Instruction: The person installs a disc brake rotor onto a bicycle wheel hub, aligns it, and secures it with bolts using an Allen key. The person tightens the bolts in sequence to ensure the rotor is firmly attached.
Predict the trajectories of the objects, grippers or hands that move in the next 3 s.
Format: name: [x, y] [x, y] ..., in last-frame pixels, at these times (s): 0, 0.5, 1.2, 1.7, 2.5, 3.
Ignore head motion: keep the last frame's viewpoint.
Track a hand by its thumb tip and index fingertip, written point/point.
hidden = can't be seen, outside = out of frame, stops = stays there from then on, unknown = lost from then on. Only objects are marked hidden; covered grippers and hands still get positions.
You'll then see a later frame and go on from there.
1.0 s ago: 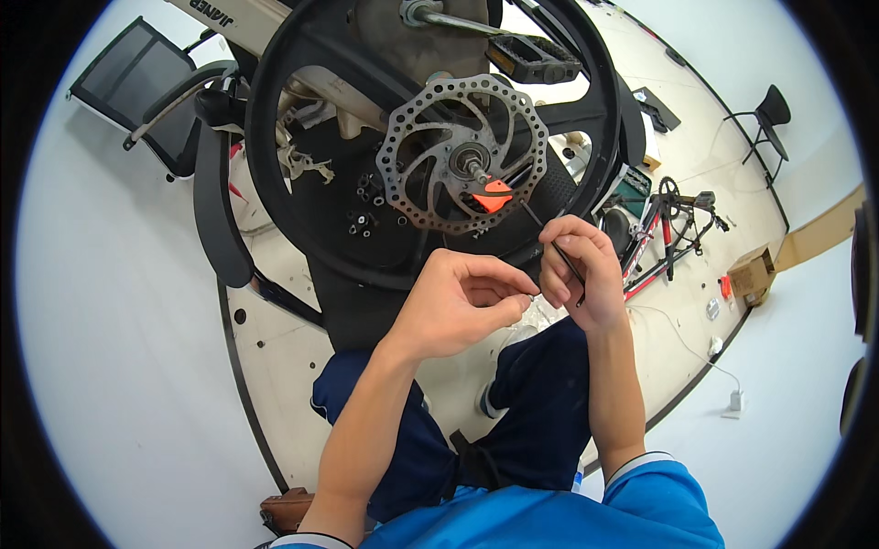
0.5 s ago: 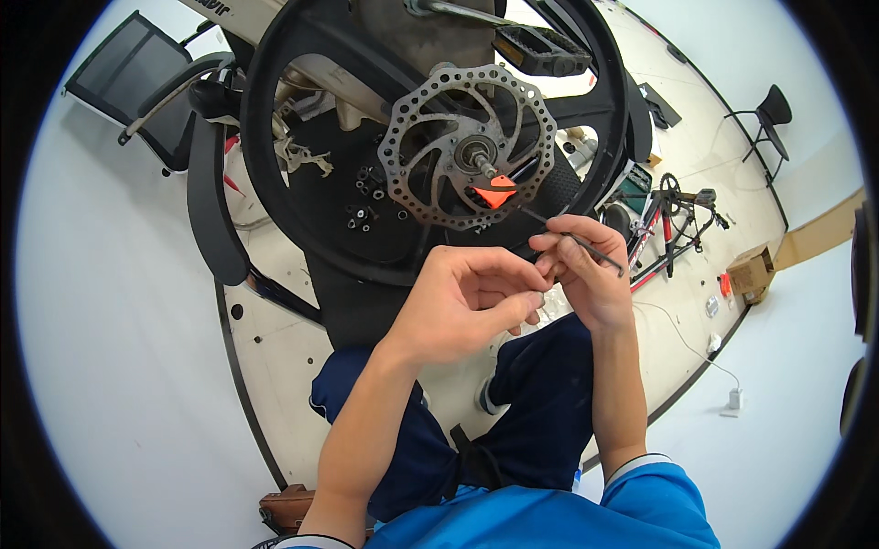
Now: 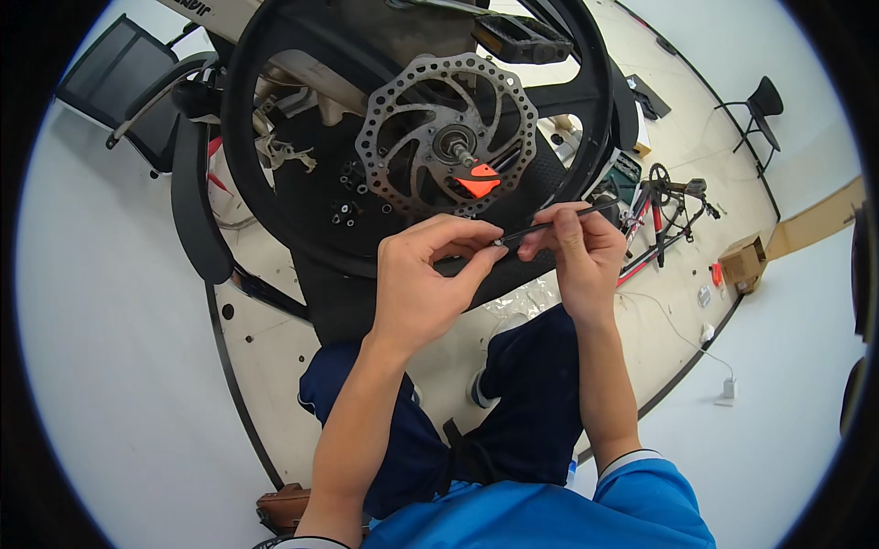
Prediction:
black Allen key: [552, 224] [551, 228] [553, 229] [552, 232] [573, 192] [576, 153]
small metal bolt: [497, 243] [492, 242] [495, 238] [494, 243] [507, 192] [502, 148]
left hand: [495, 252]/[495, 233] [482, 250]/[489, 229] [485, 245]/[490, 223] [486, 248]/[495, 219] [413, 135]/[373, 122] [422, 121]/[401, 132]
right hand: [560, 212]/[537, 216] [520, 234]/[510, 229] [515, 235]/[507, 227] [504, 237]/[502, 228] [521, 191]/[523, 188] [516, 146]/[519, 145]

